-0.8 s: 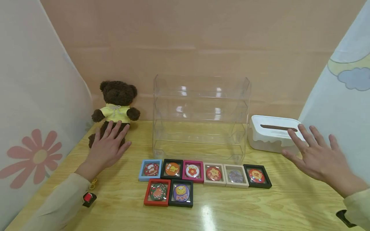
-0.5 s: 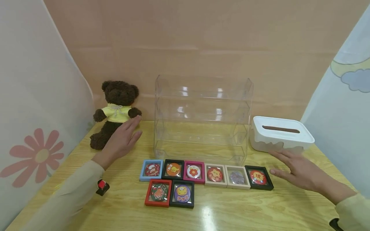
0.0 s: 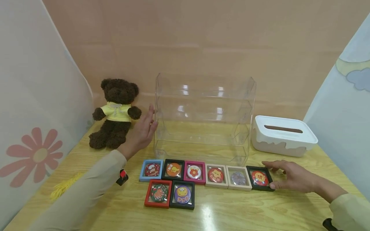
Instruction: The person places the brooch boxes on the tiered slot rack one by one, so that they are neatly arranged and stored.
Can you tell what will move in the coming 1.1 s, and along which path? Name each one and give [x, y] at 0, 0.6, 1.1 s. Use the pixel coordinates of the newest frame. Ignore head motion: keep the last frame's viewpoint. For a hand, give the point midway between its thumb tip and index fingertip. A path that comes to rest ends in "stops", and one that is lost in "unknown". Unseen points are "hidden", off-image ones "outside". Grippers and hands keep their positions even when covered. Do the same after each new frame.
black box with red and gold brooch: [261, 178] [263, 174] [270, 159]
right hand: [272, 176] [275, 177] [287, 157]

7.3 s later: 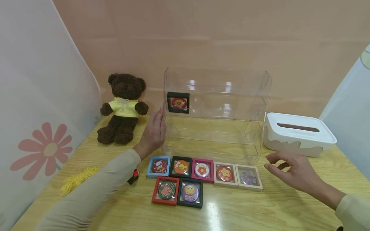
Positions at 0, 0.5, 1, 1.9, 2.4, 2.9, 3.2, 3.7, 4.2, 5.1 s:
beige box with purple brooch: [249, 178] [249, 178] [248, 177] [251, 176] [252, 174] [254, 173] [258, 171] [266, 161] [269, 149] [256, 123]
right hand: [272, 166] [266, 178] [263, 179] [265, 178] [267, 173] [269, 168] [274, 165] [284, 156] [290, 146] [278, 121]

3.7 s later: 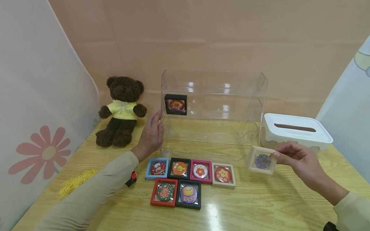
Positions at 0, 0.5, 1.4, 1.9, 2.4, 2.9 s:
beige box with purple brooch: [263, 161] [266, 149] [253, 124] [240, 113] [228, 106] [221, 99]
right hand: [281, 156] [287, 146] [274, 121] [259, 110] [246, 102] [239, 96]

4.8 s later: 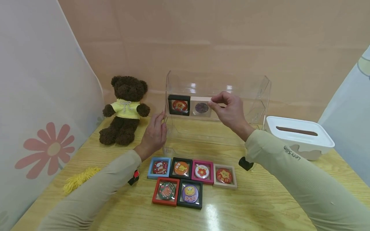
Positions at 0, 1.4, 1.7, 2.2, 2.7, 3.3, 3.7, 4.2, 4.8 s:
right hand: [213, 102] [225, 156] [237, 175] [241, 178] [239, 178] [241, 183] [242, 181] [244, 178] [245, 178]

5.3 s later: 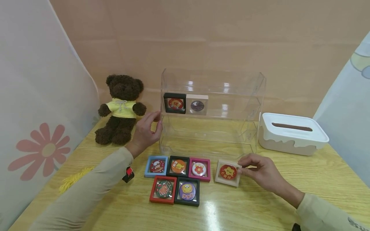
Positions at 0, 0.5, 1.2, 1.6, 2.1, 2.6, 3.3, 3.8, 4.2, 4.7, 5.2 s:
beige box with red star brooch: [229, 173] [230, 165] [231, 143] [229, 130] [229, 109] [229, 98] [224, 96] [220, 102] [219, 104] stops
right hand: [243, 171] [246, 164] [249, 142] [246, 129] [246, 107] [247, 95] [240, 91] [234, 96] [233, 99] [232, 101] [237, 98]

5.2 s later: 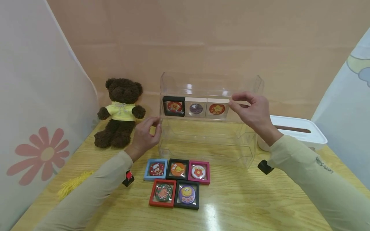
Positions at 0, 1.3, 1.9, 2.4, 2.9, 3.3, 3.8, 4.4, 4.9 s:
pink box with white flower brooch: [199, 172] [199, 172] [199, 172] [200, 173] [202, 174] [202, 173] [202, 172] [204, 170] [207, 166]
right hand: [235, 101] [217, 170] [210, 175] [211, 174] [212, 175] [212, 175] [212, 174] [215, 168] [219, 163]

